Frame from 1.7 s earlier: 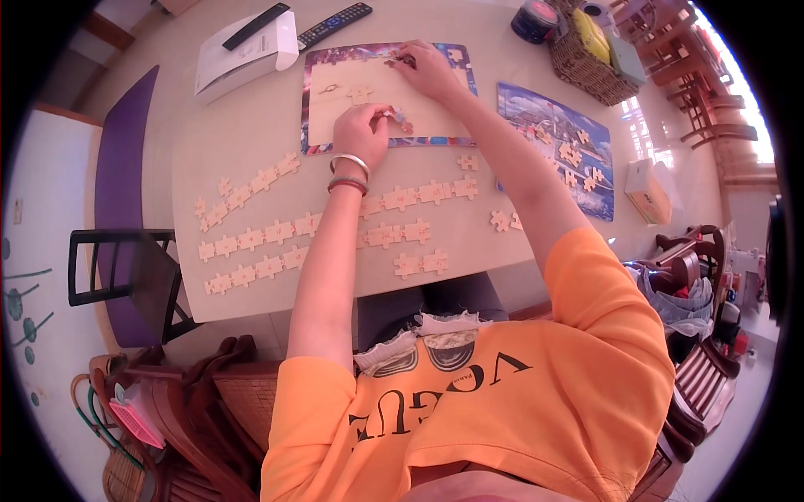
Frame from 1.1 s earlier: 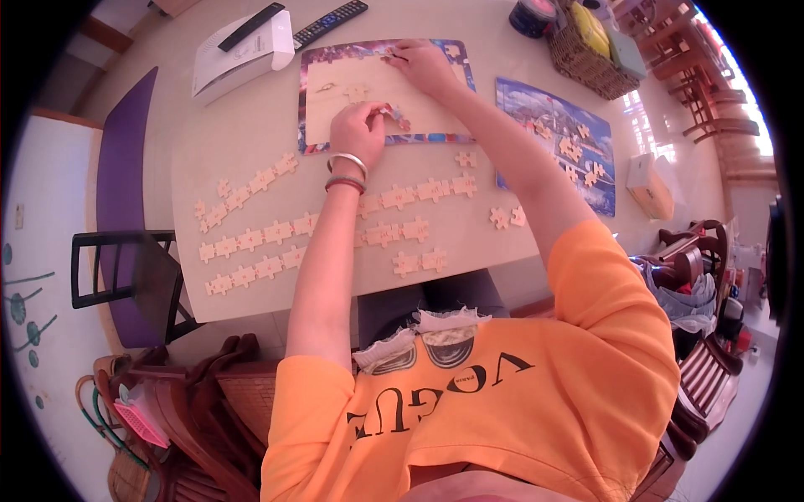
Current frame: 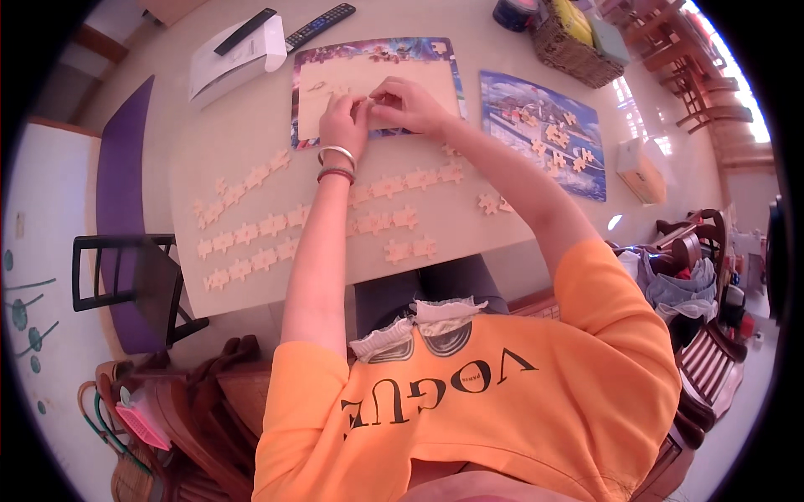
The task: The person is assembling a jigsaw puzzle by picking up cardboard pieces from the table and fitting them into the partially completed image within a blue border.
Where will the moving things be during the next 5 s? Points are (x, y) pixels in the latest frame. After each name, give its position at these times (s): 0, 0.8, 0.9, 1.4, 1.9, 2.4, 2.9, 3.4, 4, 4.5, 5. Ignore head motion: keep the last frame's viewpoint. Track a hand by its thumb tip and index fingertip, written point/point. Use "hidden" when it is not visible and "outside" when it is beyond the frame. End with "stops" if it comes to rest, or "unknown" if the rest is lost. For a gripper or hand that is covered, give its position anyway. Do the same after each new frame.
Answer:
red and blue jigsaw piece: (367, 100) (365, 101) (365, 101) (364, 102) (364, 99) (356, 99) (368, 56) (377, 51) hidden hidden (376, 59)
left hand: (365, 104)/(362, 101) (357, 103)/(356, 98) (357, 103)/(355, 97) (357, 103)/(356, 98) (360, 109)/(356, 101) (357, 106)/(356, 99) (364, 107)/(363, 99) (364, 107)/(365, 100) (362, 109)/(364, 101) (347, 111)/(352, 97) (336, 113)/(329, 95)
right hand: (376, 104)/(371, 92) (375, 98)/(369, 95) (375, 100)/(369, 96) (375, 108)/(368, 98) (376, 106)/(366, 95) (369, 97)/(363, 93) (365, 52)/(368, 55) (374, 51)/(377, 48) (364, 62)/(364, 57) (369, 68)/(371, 50) (378, 122)/(377, 105)

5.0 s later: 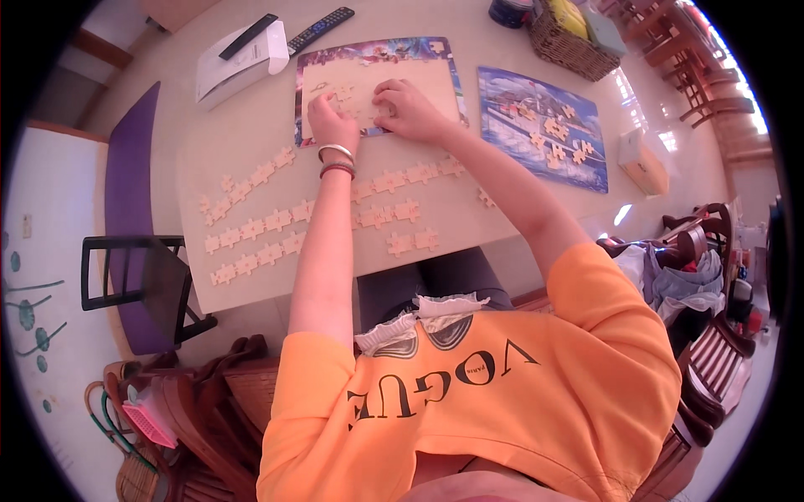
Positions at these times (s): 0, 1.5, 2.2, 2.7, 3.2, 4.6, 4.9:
reddish pink jigsaw piece: (388, 110) (403, 92) (408, 91) (405, 78) (363, 56) (348, 51) (337, 58)
left hand: (338, 113)/(331, 95) (348, 109)/(336, 92) (312, 110)/(313, 95) (345, 109)/(340, 102) (352, 110)/(351, 104) stops
right hand: (379, 120)/(378, 104) (391, 102)/(390, 88) (397, 98)/(398, 88) (395, 87)/(396, 80) (360, 47)/(356, 45) (343, 52)/(348, 48) (346, 57)/(351, 60)

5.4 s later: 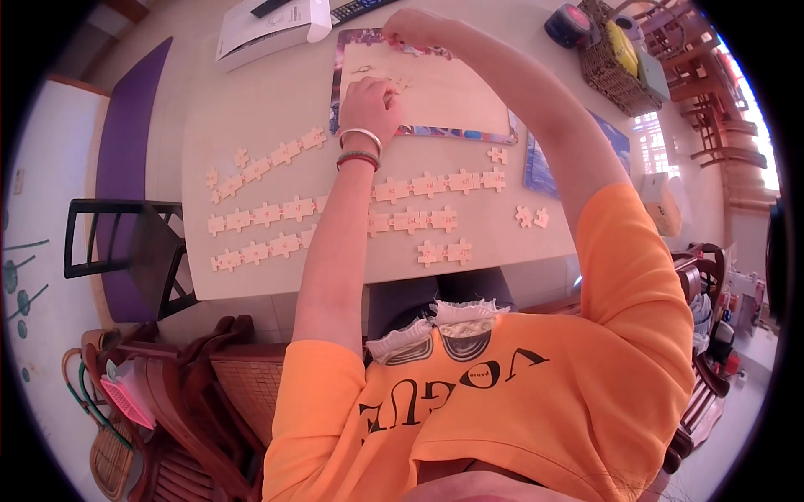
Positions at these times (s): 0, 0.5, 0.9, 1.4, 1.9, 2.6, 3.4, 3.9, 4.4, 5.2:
reddish pink jigsaw piece: (396, 41) (396, 46) (399, 46) (398, 48) (405, 48) (415, 50) stops
purple and pink jigsaw piece: (404, 84) (404, 84) (404, 84) (404, 84) (404, 84) (399, 86) (392, 88) (393, 85) (403, 72) (384, 45)
left hand: (391, 99)/(391, 93) (390, 99)/(390, 93) (392, 97)/(391, 92) (392, 97)/(390, 93) (374, 97)/(378, 83) (352, 95)/(362, 79) (371, 93)/(376, 75) (384, 91)/(382, 72) (398, 89)/(390, 80) (393, 89)/(385, 87)
right hand: (399, 39)/(396, 44) (398, 50)/(392, 44) (402, 50)/(397, 40) (402, 51)/(398, 43) (410, 65)/(399, 46) (379, 114)/(378, 94) (388, 93)/(396, 93) (391, 88)/(394, 88) (404, 68)/(400, 74) (379, 38)/(378, 35)

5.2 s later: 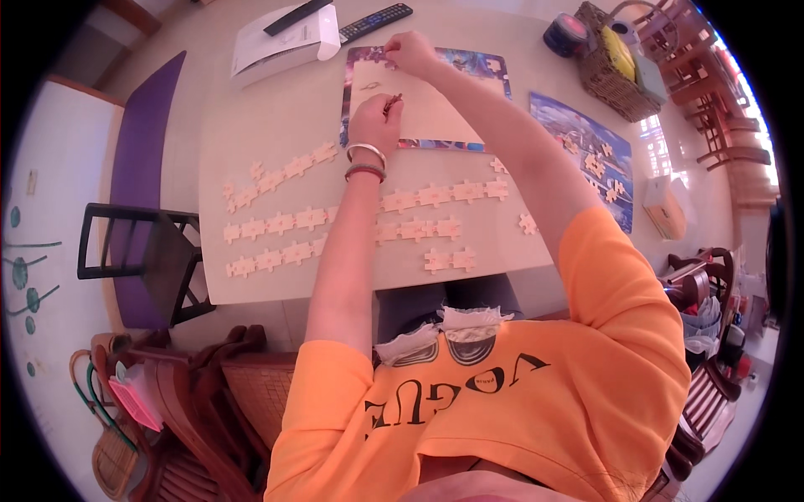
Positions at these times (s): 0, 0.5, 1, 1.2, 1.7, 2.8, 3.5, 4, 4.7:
mauve jigsaw piece: (387, 112) (389, 110) (388, 110) (388, 109) (386, 107) (378, 110) (370, 117) (364, 123) (375, 130)
left hand: (400, 103)/(393, 102) (400, 103)/(393, 102) (401, 102)/(394, 104) (401, 102)/(393, 103) (401, 102)/(392, 101) (381, 105)/(390, 92) (379, 109)/(373, 93) (358, 105)/(358, 99) (378, 129)/(378, 103)
right hand: (386, 55)/(385, 51) (392, 54)/(392, 53) (390, 66)/(392, 52) (390, 70)/(390, 55) (391, 70)/(390, 63) (397, 114)/(395, 96) (401, 101)/(400, 97) (403, 94)/(403, 94) (404, 94)/(403, 93)

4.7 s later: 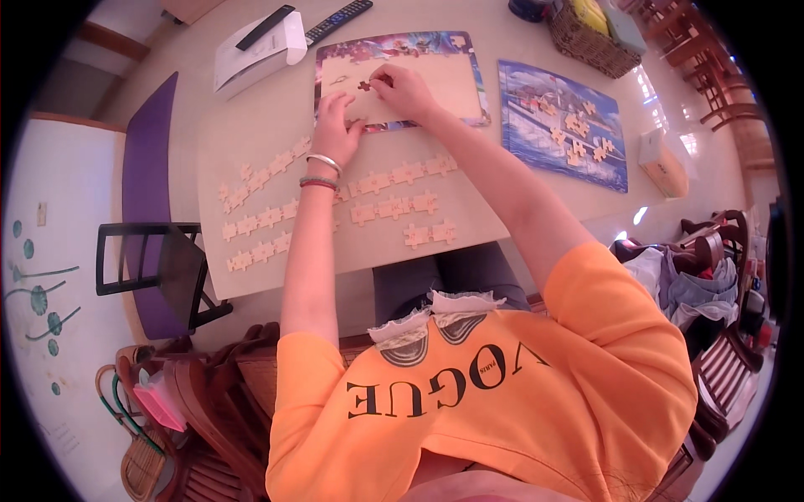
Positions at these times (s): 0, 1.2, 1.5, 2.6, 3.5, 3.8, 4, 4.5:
dark maroon jigsaw piece: (364, 85) (350, 55) stops
mauve jigsaw piece: (350, 120) (351, 118) (352, 118) (352, 117) (350, 118) (354, 116) (355, 110) (346, 75)
left hand: (354, 119)/(349, 94) (364, 117)/(362, 114) (364, 116)/(362, 112) (366, 116)/(362, 114) (362, 125)/(353, 98) (363, 122)/(358, 100) (359, 116)/(355, 99) (348, 109)/(336, 93)
right hand: (373, 83)/(374, 82) (349, 55)/(347, 54) (349, 58)/(346, 57) (352, 62)/(351, 56) (372, 112)/(365, 97) (370, 120)/(366, 107) (368, 108)/(366, 106) (352, 75)/(350, 75)

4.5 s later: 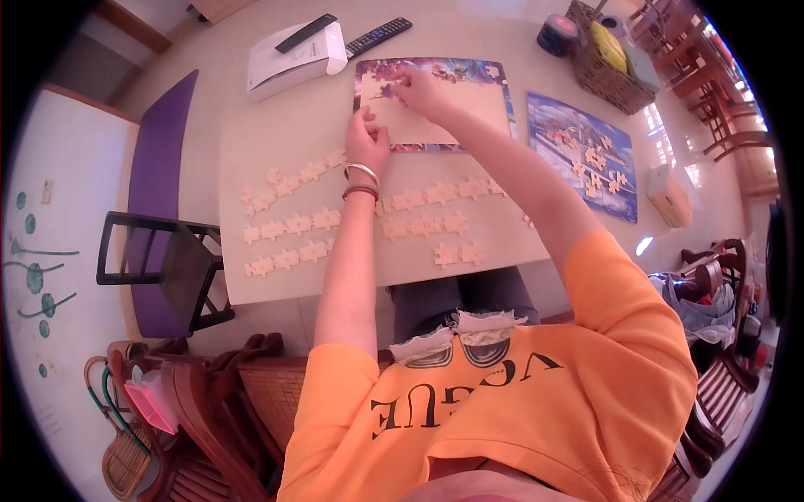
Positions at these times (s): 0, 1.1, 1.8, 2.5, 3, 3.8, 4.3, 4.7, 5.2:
mauve jigsaw piece: (388, 90) (383, 74) (376, 75) (377, 81) hidden hidden hidden hidden hidden
left hand: (383, 125)/(373, 107) (390, 129)/(387, 114) (387, 131)/(387, 117) (374, 152)/(374, 145) (385, 246)/(391, 245) (394, 256)/(400, 252) (397, 256)/(403, 251) (322, 241)/(316, 232) (248, 222)/(241, 223)
right hand: (390, 92)/(386, 91) (381, 74)/(382, 69) (379, 91)/(374, 79) (489, 141)/(486, 124) (553, 203)/(561, 188) (551, 210)/(551, 203) (551, 211)/(552, 203) (553, 213)/(554, 204) (386, 205)/(377, 188)

